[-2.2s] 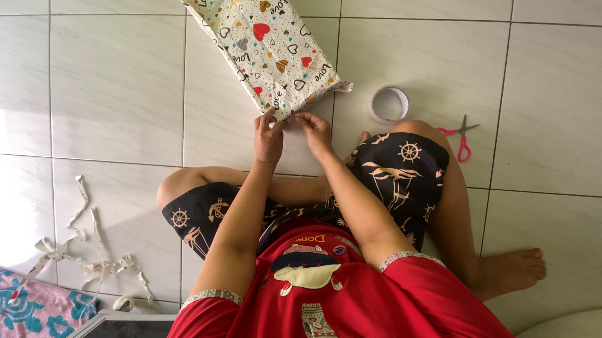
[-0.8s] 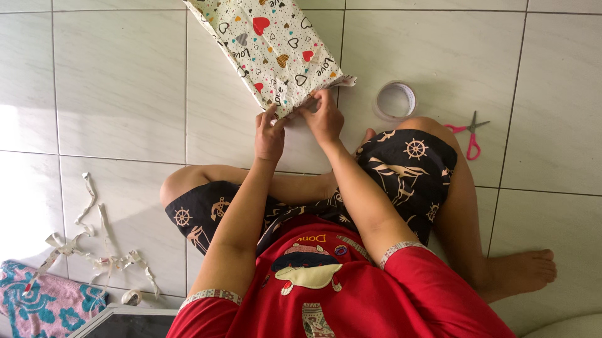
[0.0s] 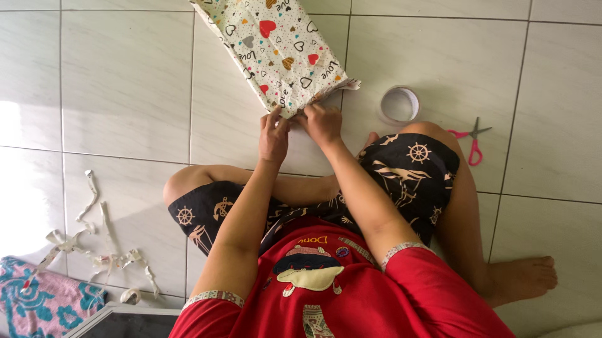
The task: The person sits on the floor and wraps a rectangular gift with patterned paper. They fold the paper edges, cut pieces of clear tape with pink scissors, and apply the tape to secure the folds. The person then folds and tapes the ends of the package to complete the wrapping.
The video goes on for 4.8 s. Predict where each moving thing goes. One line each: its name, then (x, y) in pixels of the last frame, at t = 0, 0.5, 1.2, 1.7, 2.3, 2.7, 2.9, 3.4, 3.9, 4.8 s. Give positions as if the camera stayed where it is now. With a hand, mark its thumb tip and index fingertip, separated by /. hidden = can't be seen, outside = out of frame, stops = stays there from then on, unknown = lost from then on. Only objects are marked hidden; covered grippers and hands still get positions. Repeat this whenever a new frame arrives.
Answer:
gift box in heart-patterned paper: (270, 45) (268, 46) (272, 48) (266, 49) (273, 47) (268, 45) (270, 44) (268, 41) (266, 43) (265, 61)
roll of clear tape: (400, 104) (400, 104) (400, 104) (400, 104) (400, 104) (400, 104) (400, 104) (400, 104) (400, 104) (350, 124)
left hand: (284, 127)/(288, 125) (276, 126)/(279, 111) (327, 113)/(336, 90) (335, 107)/(336, 96) (338, 112)/(342, 101) (336, 103)/(338, 91) (337, 103)/(338, 93) (331, 102)/(336, 86) (328, 103)/(337, 84) (300, 137)/(296, 120)
right hand: (294, 120)/(306, 117) (337, 85)/(344, 87) (337, 110)/(342, 106) (342, 108)/(346, 111) (331, 118)/(335, 110) (313, 136)/(316, 116) (307, 142)/(315, 115) (310, 136)/(322, 107) (300, 140)/(303, 116) (362, 151)/(360, 138)

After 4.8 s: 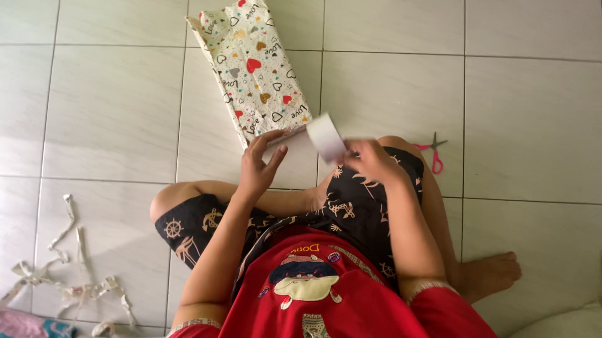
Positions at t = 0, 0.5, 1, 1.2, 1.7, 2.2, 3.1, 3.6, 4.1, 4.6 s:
roll of clear tape: (326, 137) (318, 181) (313, 181) (315, 180) (309, 205) (308, 235) (297, 266) stops
pink scissors: (434, 150) (434, 150) (434, 150) (434, 150) (434, 150) (446, 147) (463, 142) (415, 150) (345, 221) (341, 221)
left hand: (283, 147)/(279, 133) (310, 191)/(306, 160) (310, 206)/(304, 190) (307, 204)/(305, 193) (299, 204)/(293, 196) (290, 203)/(291, 202) (286, 259)/(291, 227) stops
right hand: (337, 162)/(335, 151) (331, 206)/(326, 190) (322, 208)/(322, 194) (322, 206)/(322, 195) (309, 213)/(314, 215) (417, 136)/(414, 139) (447, 148)/(457, 136) (416, 161)/(402, 137) (359, 231)/(335, 222) (351, 230)/(330, 224)

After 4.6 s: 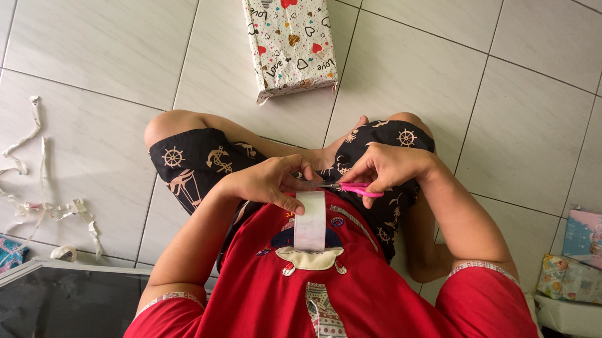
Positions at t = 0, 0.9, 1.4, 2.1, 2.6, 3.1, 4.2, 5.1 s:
roll of clear tape: (309, 221) (311, 222) (312, 222) (312, 218) (322, 214) (315, 223) (323, 230) (323, 230)
pink scissors: (346, 187) (339, 186) (337, 186) (371, 189) (329, 180) (329, 196) (362, 196) (359, 193)
left hand: (302, 211)/(309, 181) (304, 213)/(311, 180) (304, 212)/(318, 171) (310, 186)/(319, 143) (310, 181)/(317, 145) (309, 185)/(315, 160) (323, 226)/(337, 140) (323, 227)/(335, 140)
right hand: (364, 195)/(341, 186) (359, 194)/(334, 185) (357, 191)/(331, 184) (379, 212)/(354, 172) (320, 195)/(320, 183) (316, 208)/(316, 189) (377, 226)/(358, 196) (378, 224)/(355, 194)

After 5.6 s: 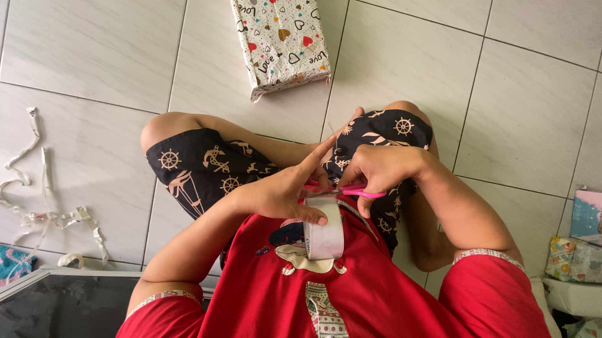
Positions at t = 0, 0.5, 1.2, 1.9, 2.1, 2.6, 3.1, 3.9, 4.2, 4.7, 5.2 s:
gift box in heart-patterned paper: (280, 33) (280, 33) (280, 33) (280, 33) (280, 33) (280, 33) (280, 33) (281, 2) (311, 48) (320, 61) (325, 40)
roll of clear tape: (324, 226) (323, 228) (317, 220) (324, 219) (315, 179) (375, 79) (397, 74) stops
pink scissors: (346, 192) (345, 191) (426, 98) (436, 106) stops
piece of clear tape: (333, 131) (333, 128) hidden hidden hidden (286, 79) (289, 79) hidden hidden hidden hidden
piece of clear tape: hidden hidden hidden hidden hidden hidden (318, 112) (356, 41) (399, 53) (406, 69) (405, 43)
left hand: (323, 224)/(331, 134) (322, 229)/(330, 132) (311, 218)/(296, 118) (316, 214)/(298, 123) (306, 170)/(269, 100) (259, 118)/(281, 81) (286, 118)/(282, 80) (266, 90)/(211, 51) (266, 114)/(189, 64) (276, 82)/(204, 33) (339, 69)/(332, 17)
right hand: (364, 219)/(353, 196) (366, 216)/(336, 183) (435, 103)/(440, 99) (353, 209)/(326, 188) (325, 165)/(322, 157) (362, 74)/(373, 65) (325, 114)/(325, 110) (330, 91)/(357, 45) (353, 118)/(398, 69) (365, 88)/(404, 65) (364, 74)/(406, 45)

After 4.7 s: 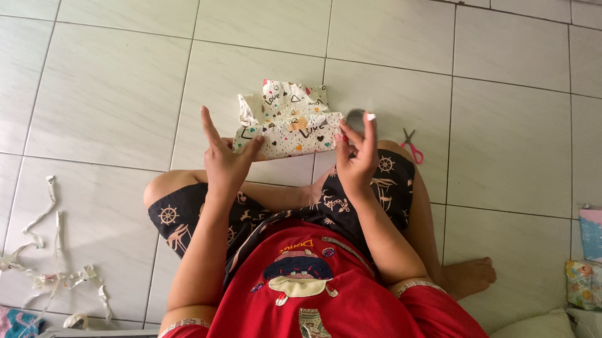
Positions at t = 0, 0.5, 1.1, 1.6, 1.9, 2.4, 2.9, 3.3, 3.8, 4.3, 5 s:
gift box in heart-patterned paper: (287, 122) (285, 107) (277, 89) (276, 86) (278, 84) (278, 86) (277, 84) (271, 79) (266, 73) stops
piece of clear tape: (371, 116) (363, 96) (347, 59) (297, 44) (292, 48) (314, 36) (337, 24) (324, 29) (322, 27) (318, 75) (314, 72)
left hand: (262, 139)/(199, 109) (312, 123)/(297, 85) (316, 121)/(321, 74) (316, 119)/(305, 67) (319, 120)/(288, 56) (319, 123)/(292, 60) (314, 121)/(294, 58) (313, 110)/(325, 97) (310, 102)/(312, 83) (307, 95)/(305, 70) (307, 94)/(302, 69)
right hand: (339, 135)/(367, 113) (336, 124)/(362, 98) (337, 100)/(348, 64) (332, 95)/(300, 52) (331, 98)/(298, 55) (326, 100)/(295, 65) (318, 92)/(341, 32) (317, 75)/(331, 36) (326, 61)/(330, 34) (327, 68)/(325, 67) (316, 73)/(319, 69)

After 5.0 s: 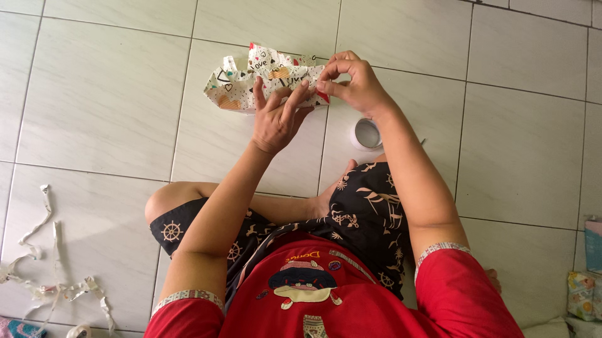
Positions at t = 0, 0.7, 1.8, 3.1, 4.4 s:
gift box in heart-patterned paper: (267, 82) (267, 81) (266, 78) (295, 160) (310, 175)
left hand: (310, 106)/(305, 81) (308, 106)/(304, 79) (306, 104)/(305, 83) (240, 133)/(219, 110) (287, 151)/(268, 124)
right hand: (319, 85)/(322, 82) (315, 83)/(317, 78) (312, 64)/(314, 66) (308, 212)/(310, 205) (311, 148)/(305, 142)

